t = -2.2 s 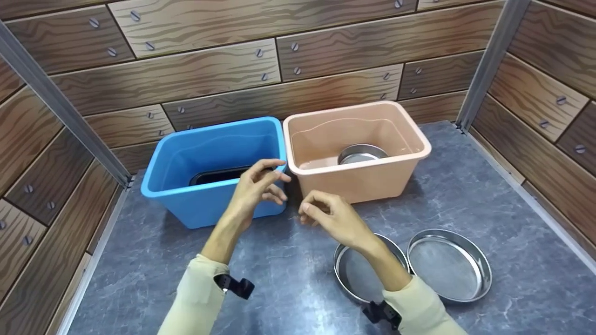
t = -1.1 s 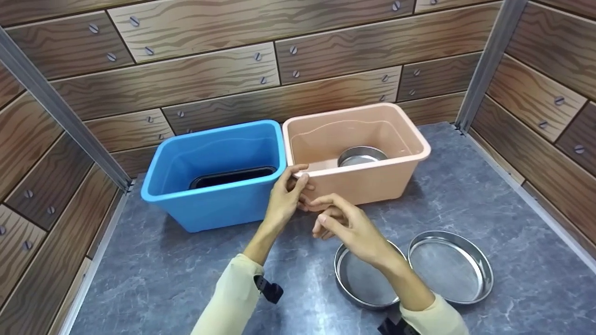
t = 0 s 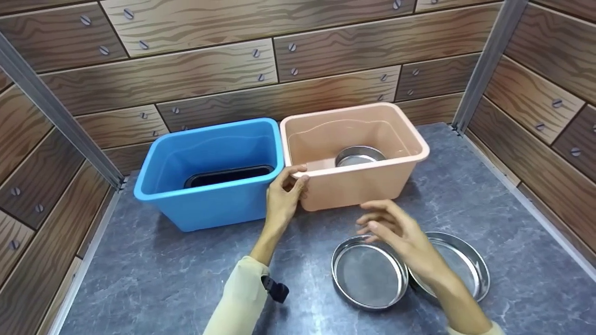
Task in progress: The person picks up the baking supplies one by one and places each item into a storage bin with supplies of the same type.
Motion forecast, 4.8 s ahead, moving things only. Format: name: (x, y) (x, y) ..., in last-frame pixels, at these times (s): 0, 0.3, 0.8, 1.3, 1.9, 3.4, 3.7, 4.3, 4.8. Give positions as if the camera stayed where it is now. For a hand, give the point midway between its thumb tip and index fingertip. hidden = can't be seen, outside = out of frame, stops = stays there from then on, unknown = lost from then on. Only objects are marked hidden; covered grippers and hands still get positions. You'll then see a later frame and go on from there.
right hand: (372, 219) (403, 231) (456, 245) (465, 256) (472, 259) (470, 295) (473, 296) (475, 288) (479, 284)

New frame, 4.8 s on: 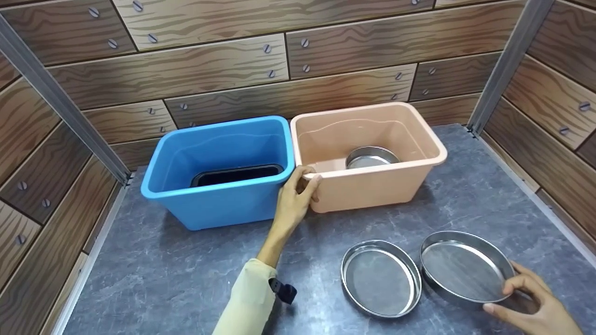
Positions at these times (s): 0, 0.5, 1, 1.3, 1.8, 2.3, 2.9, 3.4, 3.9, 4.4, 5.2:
round metal sieve: (468, 269) (470, 261) (466, 240) (464, 222) (460, 203) (453, 185) (448, 169) (442, 158) (430, 151) (417, 147) (408, 142)
right hand: (496, 295) (502, 289) (500, 271) (499, 258) (491, 237) (481, 220) (478, 201) (469, 186) (456, 172) (443, 164) (425, 156)

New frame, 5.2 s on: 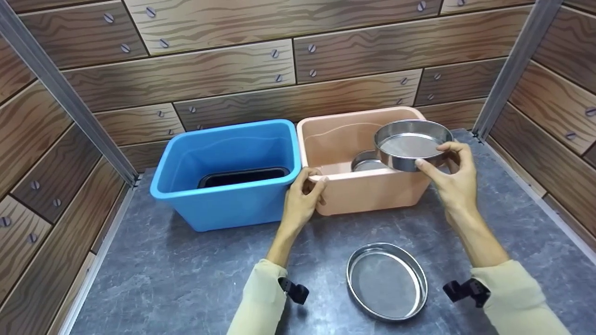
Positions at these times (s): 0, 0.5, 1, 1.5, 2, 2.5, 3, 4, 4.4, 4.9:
round metal sieve: (414, 145) (409, 143) (405, 145) (401, 148) (399, 153) (381, 161) stops
right hand: (432, 159) (424, 154) (419, 152) (415, 154) (411, 156) (414, 160) (417, 156) (435, 177) (436, 191) (438, 206)

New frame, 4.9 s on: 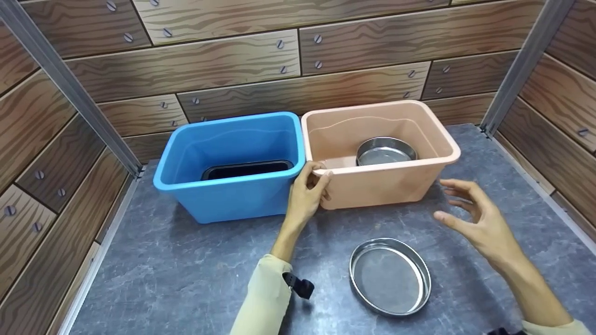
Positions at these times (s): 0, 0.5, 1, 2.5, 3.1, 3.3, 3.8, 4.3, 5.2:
round metal sieve: (390, 276) (390, 276) (390, 276) (389, 277) (393, 276) (394, 276) (395, 273) (397, 267) (399, 260)
right hand: (444, 202) (437, 225) (440, 247) (430, 285) (435, 287) (436, 288) (437, 289) (439, 283) (441, 275)

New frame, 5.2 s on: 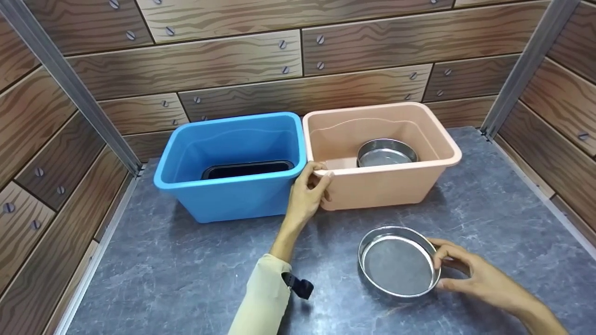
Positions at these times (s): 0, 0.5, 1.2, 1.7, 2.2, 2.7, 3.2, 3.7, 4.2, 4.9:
round metal sieve: (399, 262) (403, 254) (410, 241) (418, 218) (424, 204) (430, 179) (431, 160) (433, 138) (421, 136) (415, 138)
right hand: (441, 277) (446, 269) (453, 257) (463, 241) (469, 230) (472, 208) (471, 192) (464, 168) (448, 159) (439, 152)

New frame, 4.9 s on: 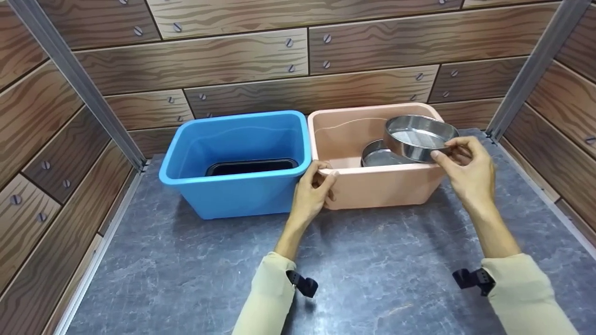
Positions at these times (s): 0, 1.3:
round metal sieve: (420, 139) (396, 154)

